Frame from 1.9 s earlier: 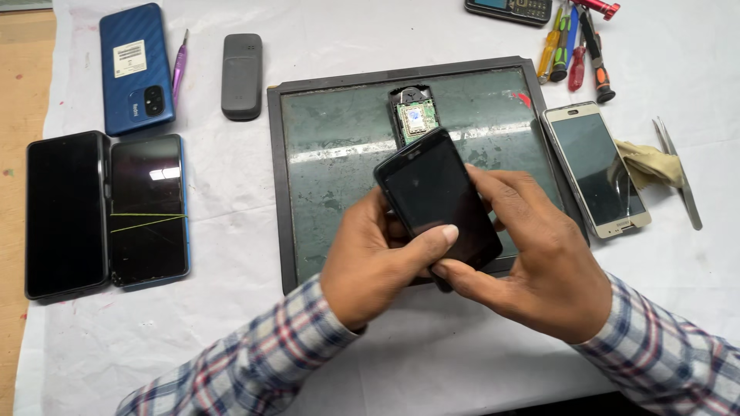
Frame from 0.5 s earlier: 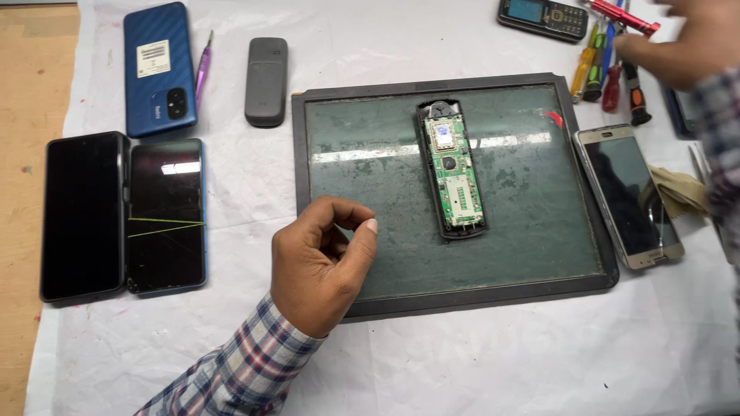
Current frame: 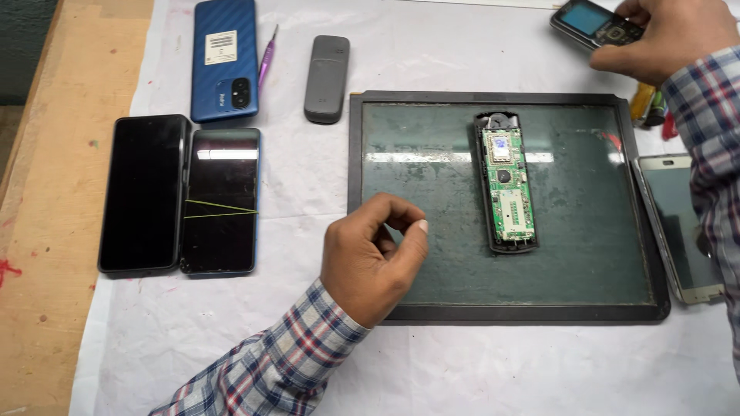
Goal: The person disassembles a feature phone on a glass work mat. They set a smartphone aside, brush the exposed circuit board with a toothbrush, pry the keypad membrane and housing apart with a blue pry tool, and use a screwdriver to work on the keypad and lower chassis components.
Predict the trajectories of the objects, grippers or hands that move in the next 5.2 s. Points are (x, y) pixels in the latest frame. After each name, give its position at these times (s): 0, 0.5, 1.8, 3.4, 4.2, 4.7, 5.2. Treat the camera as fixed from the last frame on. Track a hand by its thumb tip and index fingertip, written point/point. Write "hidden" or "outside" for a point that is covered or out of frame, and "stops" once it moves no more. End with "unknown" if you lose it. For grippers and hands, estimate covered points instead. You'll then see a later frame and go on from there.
black Samsung keypad phone: (599, 29) (332, 64) (341, 83) stops
purple precision screwdriver: (267, 58) (267, 58) (267, 58) (267, 58) (504, 208) (645, 189) (689, 208)
gold Samsung smartphone: (678, 228) (678, 228) (678, 228) (678, 228) (678, 228) (678, 228) (702, 190)
left hand: (423, 227)/(420, 224) (509, 234)/(498, 230) outside unknown
right hand: (583, 60)/(619, 8) (327, 89)/(369, 50) (555, 231)/(561, 223) (570, 242)/(576, 237) (597, 251)/(611, 221) (634, 215)/(647, 215) (688, 217)/outside

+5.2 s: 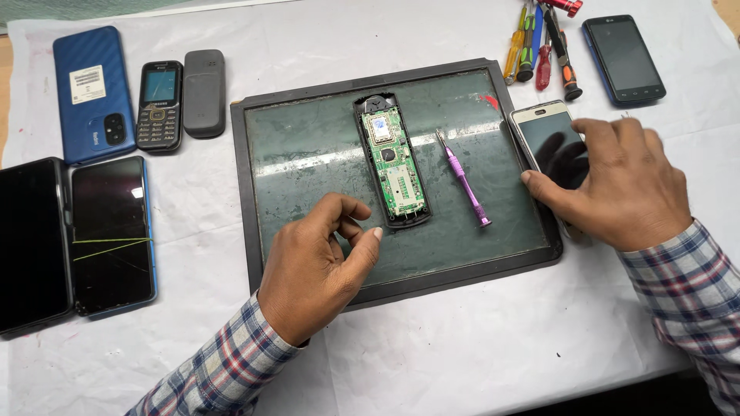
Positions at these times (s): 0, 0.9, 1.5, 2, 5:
gold Samsung smartphone: (555, 150) (666, 147) (730, 158) hidden hidden
blue toothbrush: (538, 31) (538, 31) (538, 31) (538, 31) outside
red metal precision screwdriver: (562, 3) (562, 3) (562, 3) (562, 3) outside
left hand: (373, 236)/(364, 220) (380, 242)/(371, 229) (385, 242)/(376, 236) (387, 245)/(378, 241) (373, 259)/(364, 257)
right hand: (530, 180)/(584, 132) (671, 139)/(620, 123) (664, 151)/(682, 178) (594, 37)/(605, 17) outside

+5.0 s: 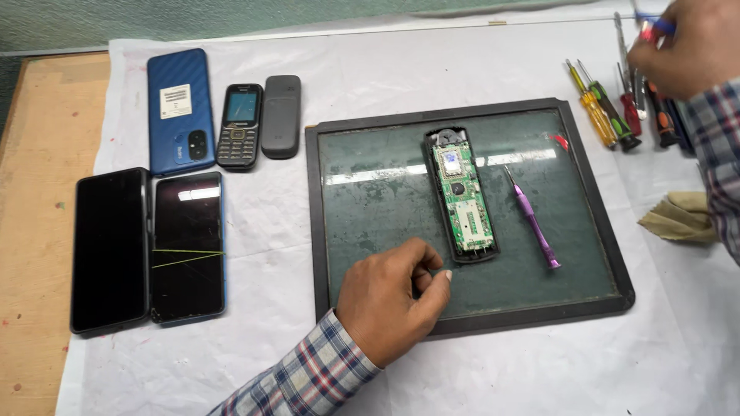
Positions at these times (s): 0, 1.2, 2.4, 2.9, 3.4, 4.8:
purple precision screwdriver: (532, 218) (532, 218) (532, 218) (532, 218) (533, 175) hidden
blue toothbrush: (659, 23) (631, 96) (576, 129) (549, 152) (570, 163) (547, 124)
green phone circuit board with screen: (460, 194) (460, 194) (460, 194) (460, 194) (460, 194) (431, 222)
black phone housing with keypad: (460, 198) (460, 198) (460, 198) (460, 198) (460, 198) (440, 219)
red metal precision screwdriver: (649, 34) hidden hidden (614, 117) stops
left hand: (443, 276)/(432, 273) (405, 253)/(397, 259) (351, 239)/(348, 259) (380, 249)/(363, 268) (474, 187)/(416, 143) (428, 262)/(403, 212)
right hand: (621, 38)/(643, 32) (622, 104)/(628, 96) (630, 102)/(617, 87) (539, 180)/(533, 156) (539, 192)/(547, 158) (521, 164)/(534, 112)

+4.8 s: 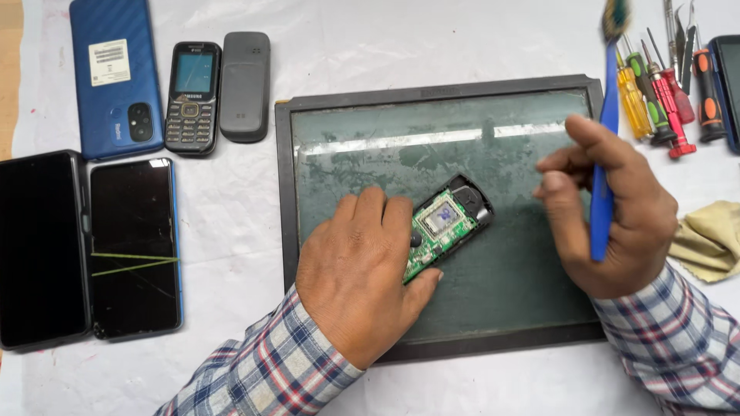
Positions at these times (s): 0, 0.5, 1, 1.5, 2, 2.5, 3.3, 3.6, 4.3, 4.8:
blue toothbrush: (607, 133) (587, 153) (604, 174) (602, 202) (545, 213) (530, 226) (560, 240) (639, 191) (520, 236) (497, 246)
green phone circuit board with screen: (435, 228) (429, 229) (429, 231) (439, 232) (441, 232) (441, 233) (460, 233) (459, 232) (421, 152) (386, 169)
black phone housing with keypad: (446, 226) (441, 223) (442, 224) (449, 229) (451, 230) (449, 232) (468, 220) (469, 199) (437, 242) (435, 242)
left hand: (430, 281)/(404, 222) (433, 279)/(404, 211) (431, 273)/(404, 219) (432, 275)/(422, 213) (433, 274)/(425, 213) (434, 275)/(426, 213) (444, 269)/(440, 207) (448, 268)/(439, 209) (414, 214)/(415, 169) (353, 167)/(412, 160)
right hand: (554, 171)/(583, 107) (608, 171)/(602, 154) (623, 167)/(638, 157) (581, 188)/(564, 151) (521, 200)/(522, 183) (492, 215)/(504, 203) (519, 206)/(532, 210) (566, 164)/(553, 175) (508, 236)/(501, 179) (487, 271)/(475, 194)

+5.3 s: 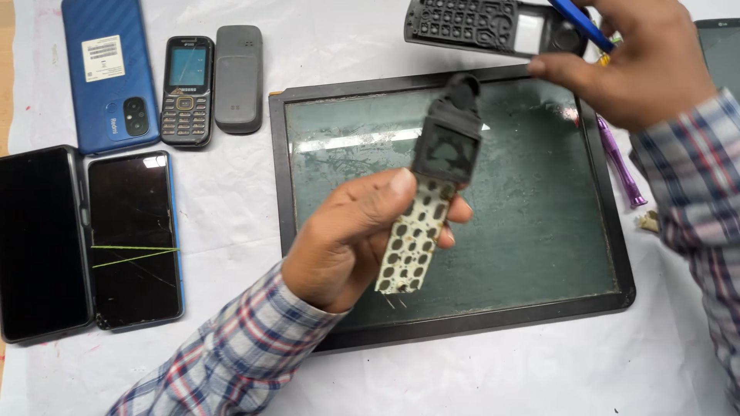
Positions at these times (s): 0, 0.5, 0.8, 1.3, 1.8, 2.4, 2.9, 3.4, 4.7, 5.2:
blue toothbrush: (582, 23) (540, 7) (559, 16) (520, 210) (505, 231) (535, 227) (623, 174) (590, 154) (604, 159) (537, 244)
green phone circuit board with screen: (430, 191) (436, 205) (432, 205) (433, 199) (441, 211) (446, 224) (448, 228) (442, 224) (441, 229) (438, 219)
black phone housing with keypad: (491, 25) (452, 18) (446, 36) stops
left hand: (398, 173)/(452, 189) (410, 178)/(458, 207) (409, 176)/(454, 202) (418, 184)/(448, 171) (430, 226)/(453, 191) (433, 238)/(458, 191) (436, 228)/(458, 196) (433, 221)/(451, 200) (431, 201)/(453, 202) (464, 255)/(443, 204)
right hand: (529, 72)/(551, 12) (495, 52)/(520, 8) (505, 40)/(531, 12) (468, 192)/(483, 128) (461, 202)/(471, 151) (487, 177)/(495, 169) (554, 140)/(547, 155) (535, 136)/(535, 138) (531, 145)/(525, 158) (488, 214)/(491, 174)

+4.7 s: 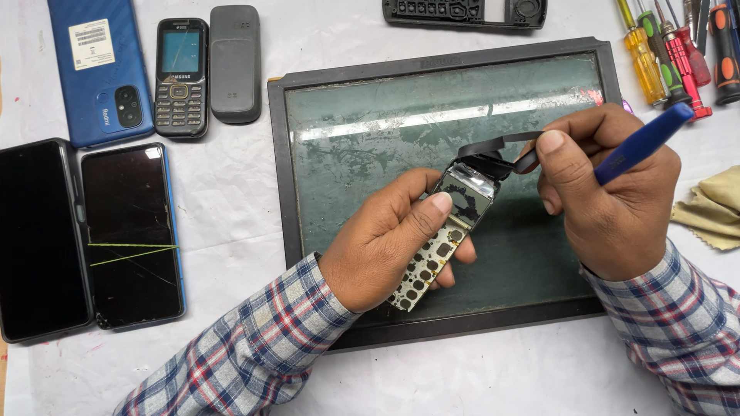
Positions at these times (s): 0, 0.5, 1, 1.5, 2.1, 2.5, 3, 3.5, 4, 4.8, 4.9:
blue toothbrush: (634, 150) (556, 245) (529, 266) (500, 255) (511, 258) (536, 262) (582, 257) (592, 221) (521, 222) (543, 199) (532, 222)
green phone circuit board with screen: (451, 225) (448, 216) (448, 210) (454, 207) (464, 215) (478, 210) (461, 234) (454, 252) (458, 231) (458, 239) (459, 238)
left hand: (441, 196)/(464, 196) (476, 255)/(453, 199) (466, 244)/(450, 189) (444, 257)/(461, 178) (454, 268)/(473, 157) (468, 274)/(479, 150) (471, 238)/(475, 188) (468, 219)/(477, 195) (474, 230)/(478, 189) (469, 226)/(483, 197) (470, 230)/(484, 193)
right hand: (551, 135)/(543, 150) (503, 211)/(507, 167) (471, 249)/(496, 170) (458, 233)/(493, 159) (461, 229)/(497, 166) (482, 219)/(513, 168) (515, 193)/(518, 176) (513, 187)/(501, 167) (485, 200)/(501, 187) (492, 189)/(501, 177) (489, 197)/(503, 167)

